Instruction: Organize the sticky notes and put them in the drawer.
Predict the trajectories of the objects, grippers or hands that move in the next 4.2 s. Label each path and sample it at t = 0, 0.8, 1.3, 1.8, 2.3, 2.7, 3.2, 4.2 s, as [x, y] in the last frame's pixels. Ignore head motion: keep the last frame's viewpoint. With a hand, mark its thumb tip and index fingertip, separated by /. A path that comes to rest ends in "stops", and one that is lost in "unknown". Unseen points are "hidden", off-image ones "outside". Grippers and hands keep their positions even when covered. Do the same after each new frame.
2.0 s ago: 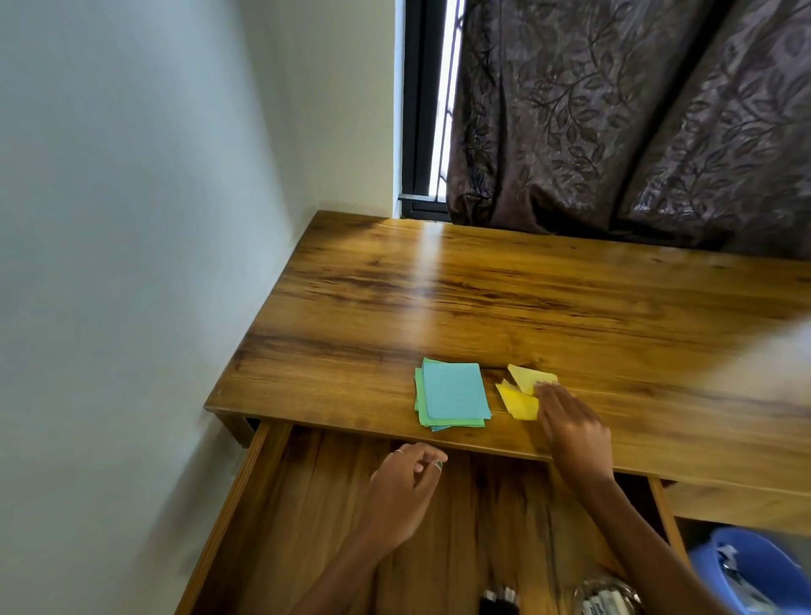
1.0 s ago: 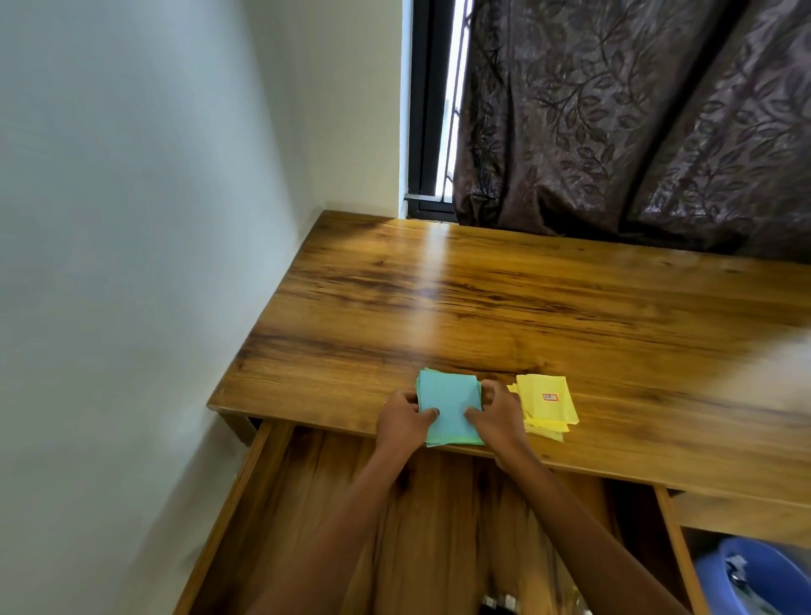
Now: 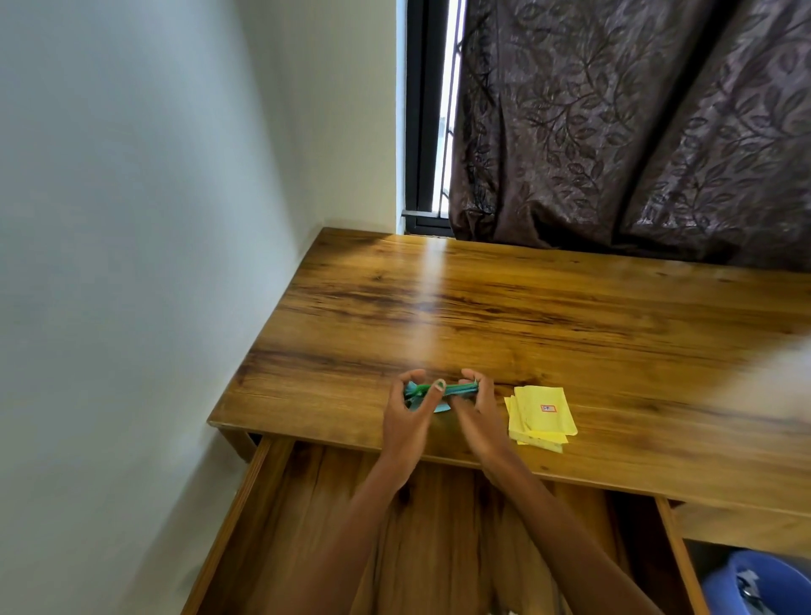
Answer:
stack of blue and green sticky notes: [441, 393] [435, 389] [410, 418] [320, 577] [281, 592] [255, 593] [256, 591] [280, 586]
left hand: [440, 386]/[428, 373] [412, 366]/[419, 371] [384, 420]/[379, 400] [294, 573]/[299, 554] [333, 606]/[318, 547] outside/[299, 563] [315, 576]/[302, 545] [526, 413]/[519, 398]
right hand: [450, 391]/[464, 367] [448, 388]/[457, 373] [431, 414]/[440, 392] [344, 574]/[342, 560] [341, 593]/[332, 587] outside/[295, 602] [342, 569]/[324, 564] [548, 412]/[555, 395]

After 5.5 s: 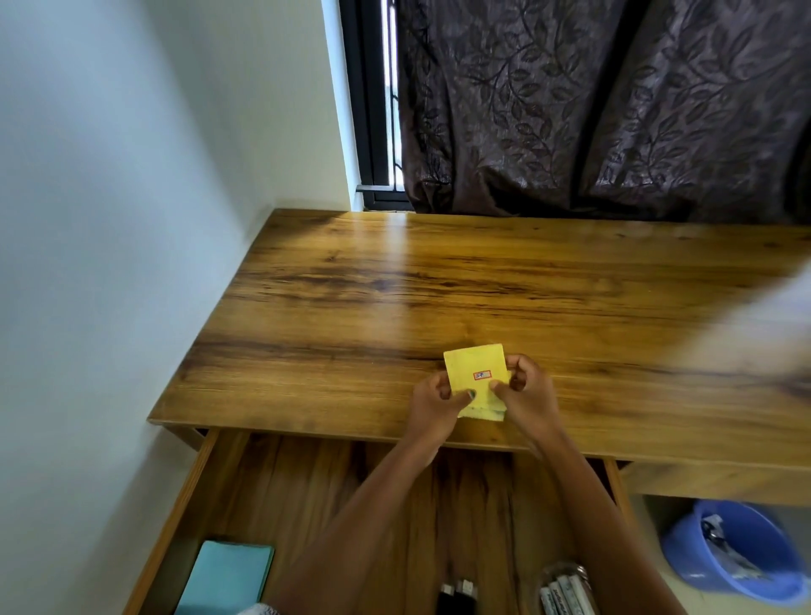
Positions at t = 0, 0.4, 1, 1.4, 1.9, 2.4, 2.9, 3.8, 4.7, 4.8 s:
stack of yellow sticky notes: [478, 380] [456, 376] [440, 378] [439, 380] [441, 415] [427, 412] [325, 475] [207, 600] [228, 599] [228, 599]
left hand: [471, 389]/[461, 372] [454, 385]/[449, 362] [443, 385]/[427, 359] [444, 381]/[436, 376] [438, 395]/[432, 369] [418, 391]/[411, 371] [310, 465]/[304, 444] [166, 551]/[186, 507] [228, 563]/[244, 537] [229, 557]/[246, 534]
right hand: [494, 382]/[498, 359] [465, 381]/[471, 352] [466, 412]/[465, 373] [472, 378]/[460, 317] [453, 400]/[454, 366] [444, 406]/[449, 385] [336, 459]/[347, 428] [225, 575]/[234, 557] [254, 600]/[265, 555] [256, 599]/[263, 560]

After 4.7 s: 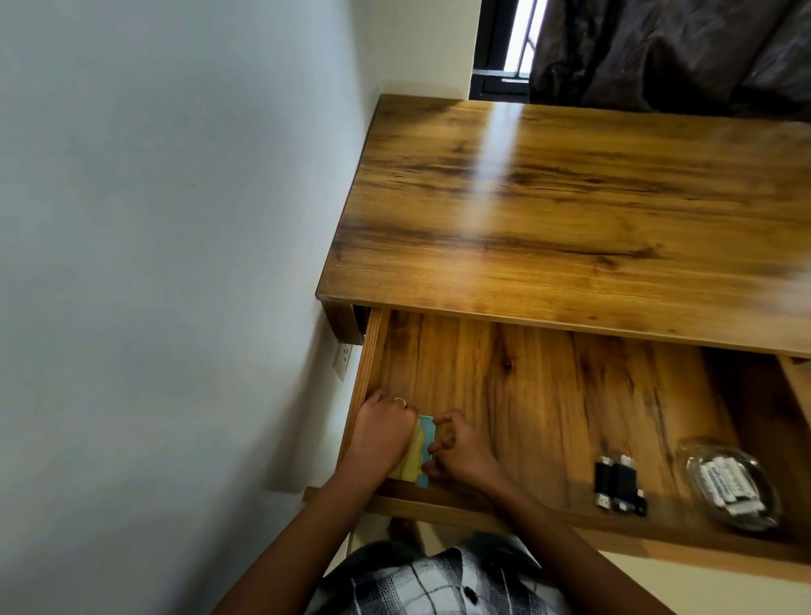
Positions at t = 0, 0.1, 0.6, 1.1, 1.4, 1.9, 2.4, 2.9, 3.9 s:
wooden desk drawer: [564, 431] [564, 431] [564, 431] [564, 431] [564, 431] [547, 444] [553, 436] [563, 396] [556, 357]
left hand: [404, 425]/[409, 406] [403, 420]/[411, 404] [407, 429]/[416, 410] [441, 504]/[446, 423] [474, 541]/[500, 441] [588, 545]/[625, 450] [659, 556]/[605, 421] [654, 453]/[576, 354] [602, 337]/[603, 302]
right hand: [433, 455]/[432, 422] [435, 454]/[431, 425] [430, 449]/[429, 427] [438, 521]/[429, 474] [476, 535]/[457, 458] [614, 550]/[603, 476] [647, 540]/[619, 462] [633, 455]/[627, 353] [612, 353]/[621, 317]

